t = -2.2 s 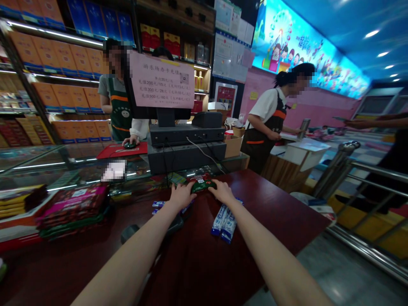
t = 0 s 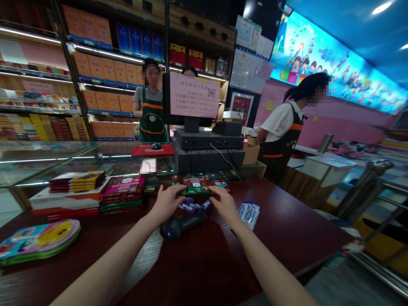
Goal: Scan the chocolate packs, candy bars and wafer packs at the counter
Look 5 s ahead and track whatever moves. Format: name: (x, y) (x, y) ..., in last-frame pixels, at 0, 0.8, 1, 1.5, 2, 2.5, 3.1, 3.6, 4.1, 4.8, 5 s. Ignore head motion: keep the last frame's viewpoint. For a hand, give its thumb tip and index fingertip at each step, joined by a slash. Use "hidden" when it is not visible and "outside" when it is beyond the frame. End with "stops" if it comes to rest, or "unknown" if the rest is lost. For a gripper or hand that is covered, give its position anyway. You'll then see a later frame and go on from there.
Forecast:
green and brown chocolate pack: (197, 186) (176, 193) (175, 194) (175, 191) (179, 193) (179, 194) (171, 192) (166, 196) (162, 196) (157, 194) (157, 193)
left hand: (183, 198)/(188, 188) (157, 202)/(162, 197) (156, 201)/(161, 197) (158, 196)/(160, 192) (167, 203)/(162, 181) (166, 206)/(171, 194) (159, 205)/(164, 192) (154, 209)/(158, 181) (148, 207)/(154, 181) (142, 207)/(147, 181) (143, 206)/(146, 180)
right hand: (212, 198)/(206, 187) (192, 197)/(185, 194) (191, 197)/(187, 195) (190, 193)/(191, 193) (194, 186)/(197, 189) (194, 186)/(197, 185) (182, 205)/(182, 185) (179, 208)/(176, 189) (178, 209)/(173, 191) (188, 234)/(181, 207) (187, 236)/(177, 211)

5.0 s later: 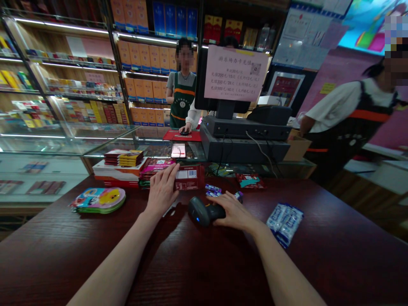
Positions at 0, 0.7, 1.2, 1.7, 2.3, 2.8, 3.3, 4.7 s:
green and brown chocolate pack: (188, 178) (187, 177) (186, 178) (186, 178) (185, 178) (186, 177) (187, 177) (202, 183)
black handheld barcode scanner: (205, 212) (211, 201) (216, 196) (216, 197) (215, 198) (208, 209) stops
left hand: (174, 188)/(179, 164) (173, 188)/(179, 164) (173, 189)/(179, 166) (173, 189)/(179, 166) (173, 188)/(178, 166) (174, 189)/(179, 166) (176, 188)/(179, 166) (188, 191)/(193, 168)
right hand: (214, 224)/(206, 198) (218, 211)/(213, 192) (223, 208)/(219, 191) (224, 208)/(220, 193) (223, 211)/(218, 192) (215, 221)/(210, 198) (219, 220)/(212, 197) (216, 185)/(217, 187)

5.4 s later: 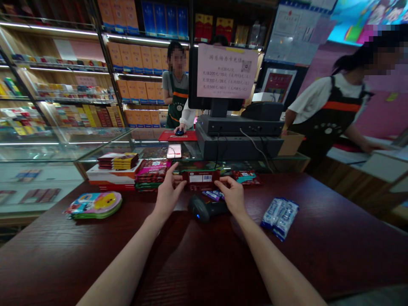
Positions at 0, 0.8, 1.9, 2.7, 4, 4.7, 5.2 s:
green and brown chocolate pack: (201, 179) (199, 181) (190, 175) (162, 166) (155, 166) stops
left hand: (185, 182)/(178, 164) (179, 183)/(183, 181) (165, 185)/(175, 171) (147, 176)/(147, 164) (142, 174)/(145, 164) stops
right hand: (216, 180)/(217, 182) (217, 184)/(213, 182) (202, 192)/(205, 177) (172, 179)/(173, 164) (163, 174)/(167, 163) stops

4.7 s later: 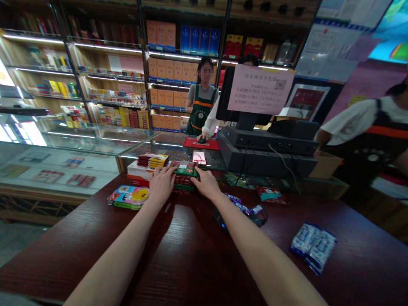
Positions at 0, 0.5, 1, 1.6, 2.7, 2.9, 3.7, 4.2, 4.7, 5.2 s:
teal and brown chocolate pack: (270, 195) (270, 195) (270, 195) (270, 195) (270, 195) (272, 195) (271, 196) (273, 197) (261, 190) (235, 182)
left hand: (175, 175)/(177, 168) (174, 176)/(177, 168) (181, 175)/(184, 169) (208, 180)/(212, 176) (260, 201)/(262, 191) (267, 204)/(265, 193) (269, 204)/(263, 199) (268, 205)/(266, 198) (252, 199)/(255, 191) (226, 192)/(230, 181)
right hand: (191, 178)/(194, 167) (192, 180)/(195, 165) (200, 183)/(201, 171) (225, 189)/(224, 179) (285, 205)/(283, 197) (287, 205)/(286, 197) (282, 208)/(279, 198) (288, 213)/(284, 199) (275, 208)/(272, 193) (248, 200)/(245, 185)

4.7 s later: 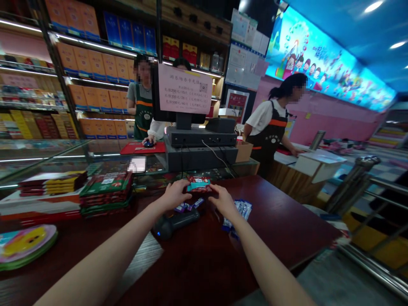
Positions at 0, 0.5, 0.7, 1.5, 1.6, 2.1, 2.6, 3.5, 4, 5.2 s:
teal and brown chocolate pack: (199, 184) (171, 184) (165, 184) (153, 188) (154, 188) (156, 196) (156, 193) (156, 196) (152, 197) (147, 196)
left hand: (189, 196)/(192, 187) (160, 197)/(165, 184) (154, 198)/(159, 184) (140, 204)/(145, 190) (141, 204)/(146, 191) (141, 205)/(146, 200) (143, 198)/(140, 193) (150, 210)/(144, 178) (145, 208)/(143, 179) (142, 210)/(140, 185)
right hand: (211, 197)/(209, 184) (186, 198)/(183, 184) (180, 198)/(176, 183) (175, 197)/(168, 188) (176, 197)/(168, 189) (175, 195)/(174, 192) (174, 192)/(177, 189) (172, 185)/(176, 187) (169, 187)/(173, 187) (170, 188)/(170, 181)

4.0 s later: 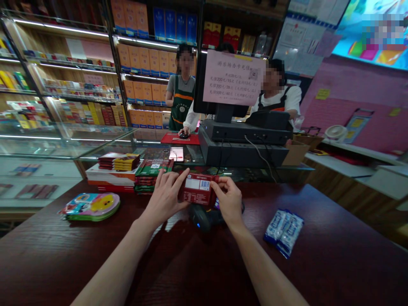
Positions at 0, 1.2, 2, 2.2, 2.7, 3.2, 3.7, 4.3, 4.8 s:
teal and brown chocolate pack: (198, 189) (192, 187) (185, 182) stops
black handheld barcode scanner: (205, 218) (205, 218) (206, 217) (205, 217) (205, 212) (213, 198) (213, 198) (210, 207) (206, 215)
left hand: (188, 197)/(189, 169) (184, 198)/(185, 174) (178, 193)/(178, 171) (177, 194)/(176, 172) stops
right hand: (212, 181)/(215, 182) (214, 183)/(211, 175) (220, 228)/(210, 202) (218, 228)/(206, 205) (216, 222)/(208, 208) (221, 212)/(214, 193) (221, 213)/(216, 197) (219, 220)/(211, 196) (216, 227)/(208, 209)

